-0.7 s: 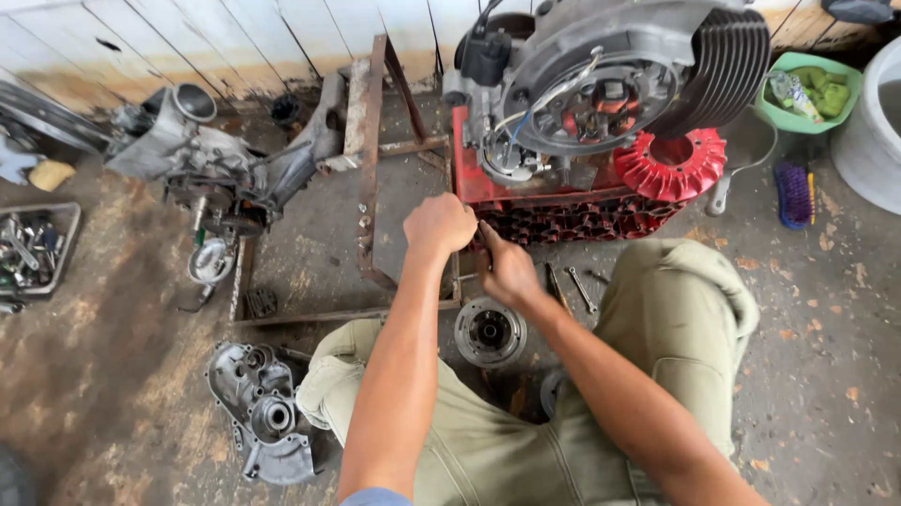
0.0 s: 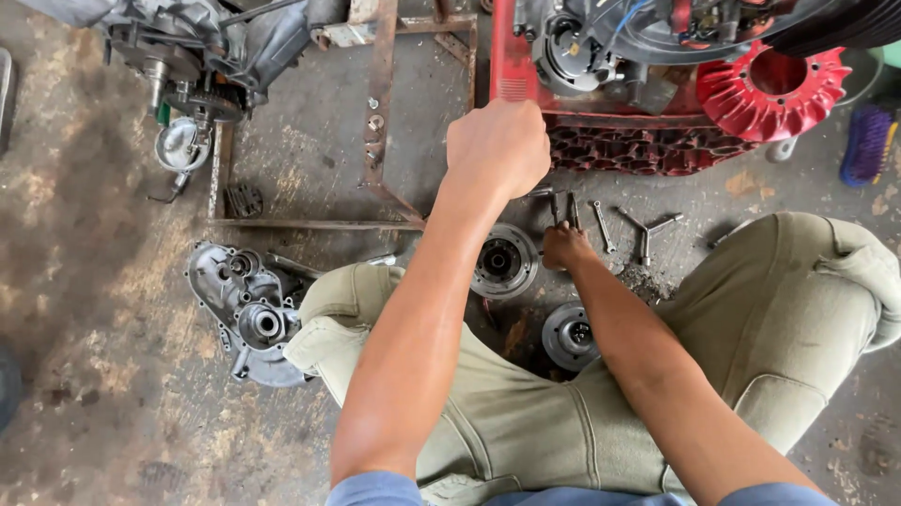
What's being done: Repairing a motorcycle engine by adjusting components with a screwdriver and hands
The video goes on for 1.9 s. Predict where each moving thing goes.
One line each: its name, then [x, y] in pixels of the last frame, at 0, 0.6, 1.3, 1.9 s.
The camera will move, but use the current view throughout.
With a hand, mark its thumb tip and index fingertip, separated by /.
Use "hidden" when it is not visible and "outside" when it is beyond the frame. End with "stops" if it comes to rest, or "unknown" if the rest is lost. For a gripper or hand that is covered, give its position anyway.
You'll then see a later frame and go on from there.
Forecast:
metal socket wrench: [553, 211] [536, 206] stops
left hand: [536, 135]/[523, 149] [520, 146]/[520, 159] [522, 159]/[525, 172] [503, 171]/[503, 172]
right hand: [544, 257]/[553, 241] [496, 244]/[500, 246] [500, 244]/[502, 243] [518, 218]/[519, 218]

